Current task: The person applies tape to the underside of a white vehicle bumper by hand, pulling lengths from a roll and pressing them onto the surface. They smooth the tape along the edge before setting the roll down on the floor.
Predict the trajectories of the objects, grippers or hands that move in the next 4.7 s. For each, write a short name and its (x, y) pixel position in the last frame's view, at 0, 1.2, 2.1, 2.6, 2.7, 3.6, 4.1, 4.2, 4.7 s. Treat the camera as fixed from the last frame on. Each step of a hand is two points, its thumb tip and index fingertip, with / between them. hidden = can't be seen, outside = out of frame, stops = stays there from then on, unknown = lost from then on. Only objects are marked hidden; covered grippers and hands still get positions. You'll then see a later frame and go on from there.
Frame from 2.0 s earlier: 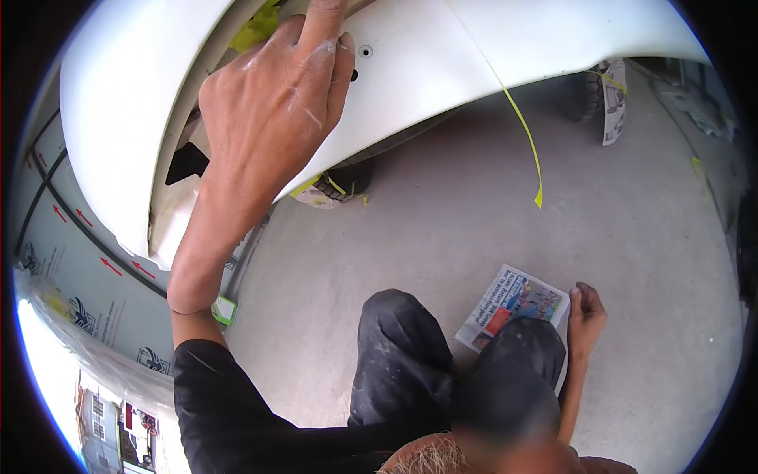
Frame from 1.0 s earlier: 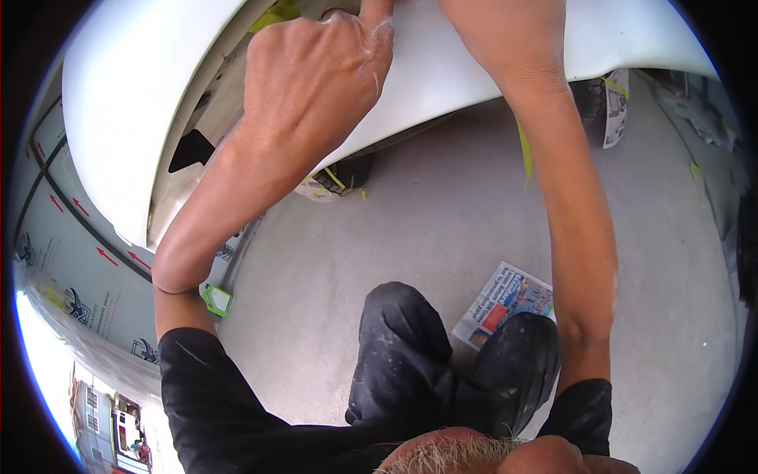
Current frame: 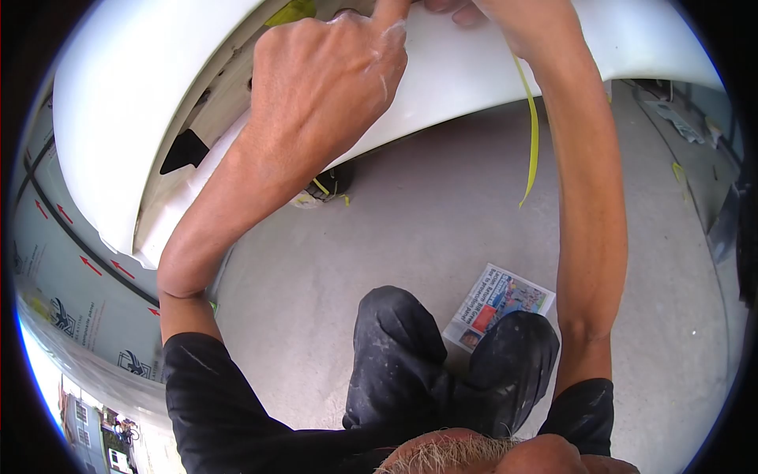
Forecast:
yellow masking tape strip: (532, 113) (546, 107) (539, 84) (528, 134) (525, 136) hidden hidden hidden hidden
left hand: (365, 43)/outside (411, 28)/outside outside outside outside (422, 5)/outside outside outside outside

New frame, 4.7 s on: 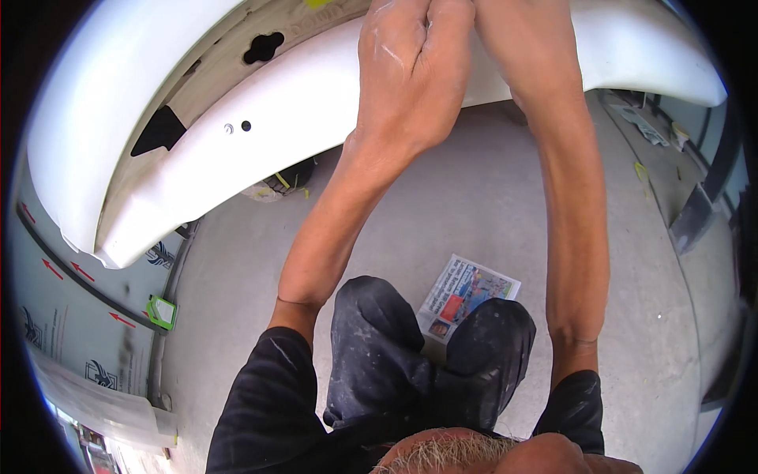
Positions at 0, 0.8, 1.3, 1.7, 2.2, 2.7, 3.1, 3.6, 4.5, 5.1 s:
yellow masking tape strip: hidden hidden hidden (519, 44) (540, 77) (499, 89) (445, 117) (434, 93) (377, 89) (347, 98)
left hand: outside outside (490, 3)/outside outside outside outside outside (459, 18)/outside (398, 50)/(376, 63) (363, 29)/(343, 48)
right hand: outside outside outside (509, 36)/(529, 6) (548, 129)/(566, 116) (519, 148)/(527, 141) (439, 158)/(468, 100) (436, 154)/(459, 63) (417, 160)/(440, 61) outside

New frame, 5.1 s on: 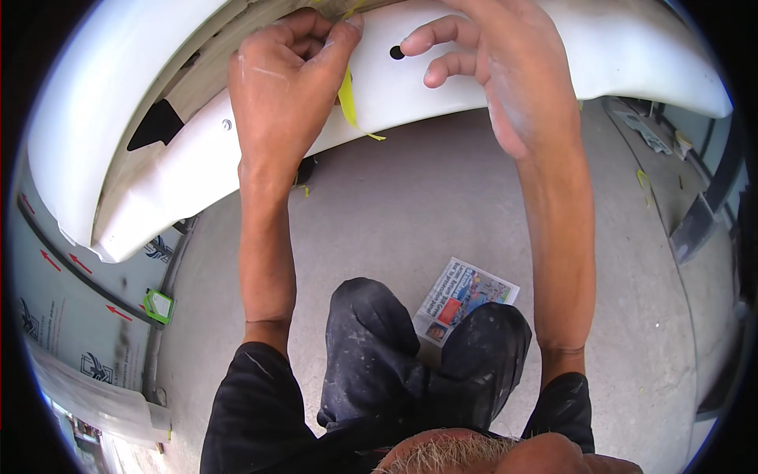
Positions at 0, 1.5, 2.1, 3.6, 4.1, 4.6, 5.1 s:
yellow masking tape strip: (347, 95) (325, 111) (347, 70) (335, 35) (370, 28) (373, 39) (377, 52)
left hand: (367, 24)/(345, 43) (334, 12)/(329, 12) (340, 24)/(338, 23) (342, 10)/(324, 18) (394, 31)/(399, 29) (372, 47)/(370, 19) (329, 27)/(348, 26)
right hand: outside outside outside/(321, 17) outside outside stops

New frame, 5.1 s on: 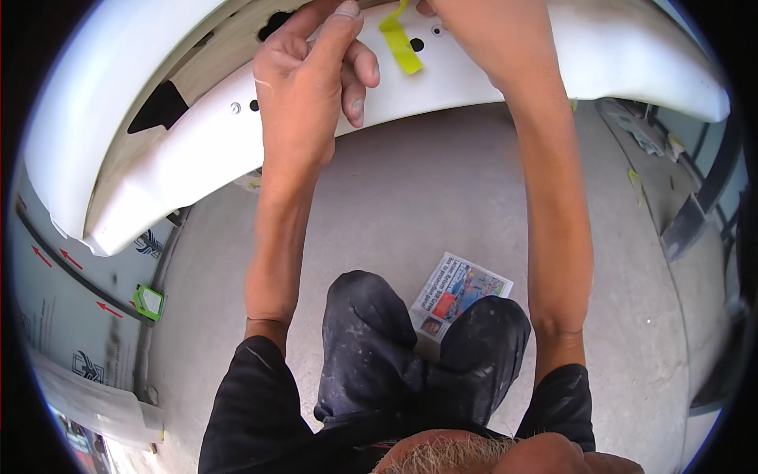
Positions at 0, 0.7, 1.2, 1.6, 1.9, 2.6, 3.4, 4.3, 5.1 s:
yellow masking tape strip: (399, 41) (399, 40) (399, 40) (406, 47) (406, 59) (417, 72) (372, 20) hidden (405, 72)
left hand: (359, 12)/(371, 14) outside outside/(384, 4) (408, 17)/(384, 15) (401, 22)/(400, 29) (370, 28)/(415, 28) (387, 11)/(362, 14) outside/(355, 20) outside/(379, 37)

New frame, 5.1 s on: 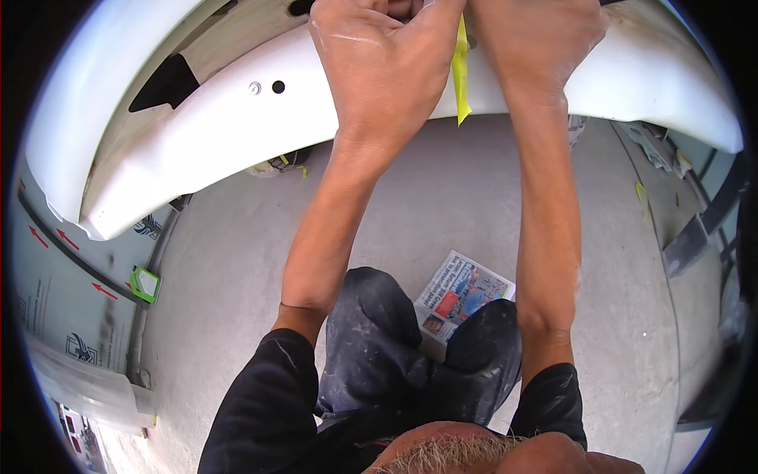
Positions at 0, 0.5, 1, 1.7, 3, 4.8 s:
yellow masking tape strip: (459, 69) (457, 67) (462, 112) (533, 82) hidden hidden
left hand: outside/(440, 26) outside/(437, 21) (452, 106)/(466, 114) (500, 90)/(512, 79) unknown
right hand: outside outside outside (539, 20)/(523, 39) outside unknown

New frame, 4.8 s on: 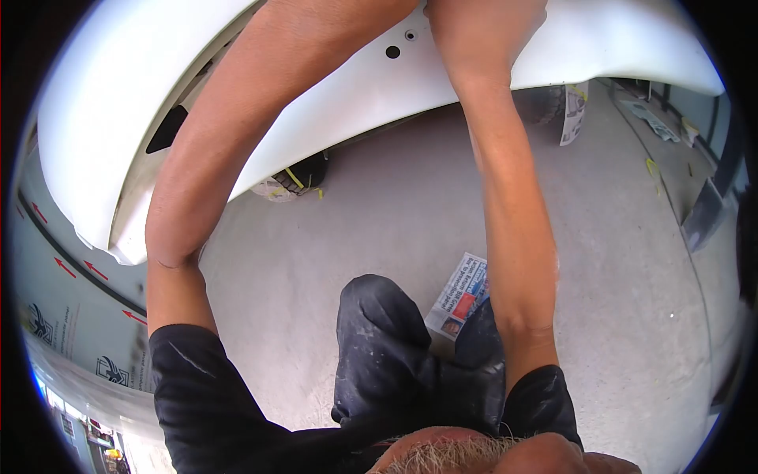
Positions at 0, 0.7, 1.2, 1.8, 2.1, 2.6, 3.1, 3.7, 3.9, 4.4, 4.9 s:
yellow masking tape strip: hidden hidden (537, 61) (553, 44) (529, 31) (277, 112) (248, 145) (226, 140) (202, 108) hidden hidden

